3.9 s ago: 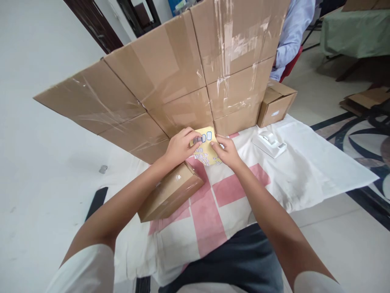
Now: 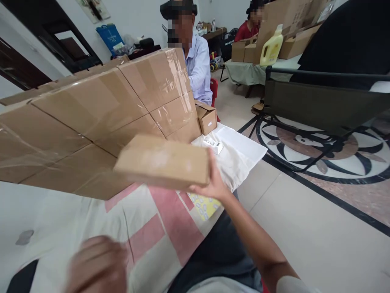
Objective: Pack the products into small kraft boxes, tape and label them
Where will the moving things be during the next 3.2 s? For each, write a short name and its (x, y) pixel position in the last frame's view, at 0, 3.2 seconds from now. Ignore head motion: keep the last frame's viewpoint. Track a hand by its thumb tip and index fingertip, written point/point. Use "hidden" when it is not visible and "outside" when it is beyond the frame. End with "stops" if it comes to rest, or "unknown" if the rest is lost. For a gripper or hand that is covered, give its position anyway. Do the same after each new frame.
left hand: (149, 262)/(147, 256) outside
right hand: (190, 189)/(209, 149) (65, 285)/outside

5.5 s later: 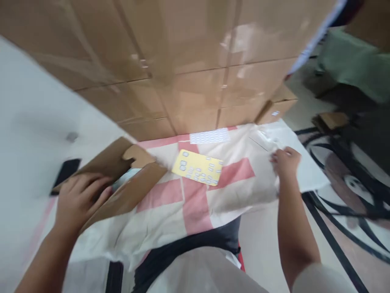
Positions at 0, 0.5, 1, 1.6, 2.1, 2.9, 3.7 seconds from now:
small kraft box with flaps: (116, 184) (111, 184) (113, 179) (95, 188) (109, 182) stops
strip of clear tape: hidden (117, 174) (111, 176) (106, 188) (109, 182) (99, 182) (108, 186)
left hand: (108, 188)/(103, 183) (93, 213)/(98, 186) (116, 190)/(119, 181) (107, 197)/(114, 183) (105, 182)/(109, 187) (85, 189)/(99, 175) (99, 186)/(103, 191)
right hand: (273, 150)/(278, 154) (116, 178)/(125, 178) (110, 180)/(119, 180) (110, 188)/(112, 188) (113, 180)/(115, 186) (93, 185)/(112, 186) (113, 184)/(125, 187)

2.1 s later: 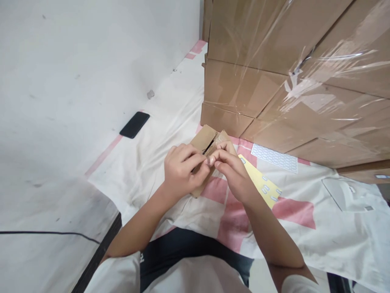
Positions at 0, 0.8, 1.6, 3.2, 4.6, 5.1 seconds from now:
yellow label sheet: (262, 183) (262, 183) (262, 183) (262, 183) (244, 185) (248, 186)
small kraft box with flaps: (204, 155) (204, 155) (204, 155) (194, 158) (197, 159) (197, 159)
strip of clear tape: (208, 161) (211, 159) (219, 168) (201, 143) (205, 149) (205, 149)
left hand: (205, 159)/(204, 165) (198, 158)/(206, 150) (216, 164)/(206, 168) (190, 148)/(185, 147) (246, 223)/(235, 226) (238, 182)/(229, 164)
right hand: (215, 161)/(214, 168) (212, 160)/(218, 169) (224, 168)/(227, 176) (209, 148)/(219, 145) (244, 177)/(249, 168) (271, 193)/(266, 189)

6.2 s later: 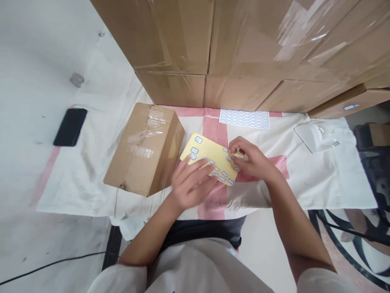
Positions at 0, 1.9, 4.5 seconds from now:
yellow label sheet: (210, 160) (223, 149) (223, 149)
small kraft box with flaps: (145, 149) outside outside
left hand: (205, 174)/(207, 163) outside (127, 61)/(143, 56)
right hand: (233, 157)/(235, 155) (352, 280)/outside (48, 30)/outside

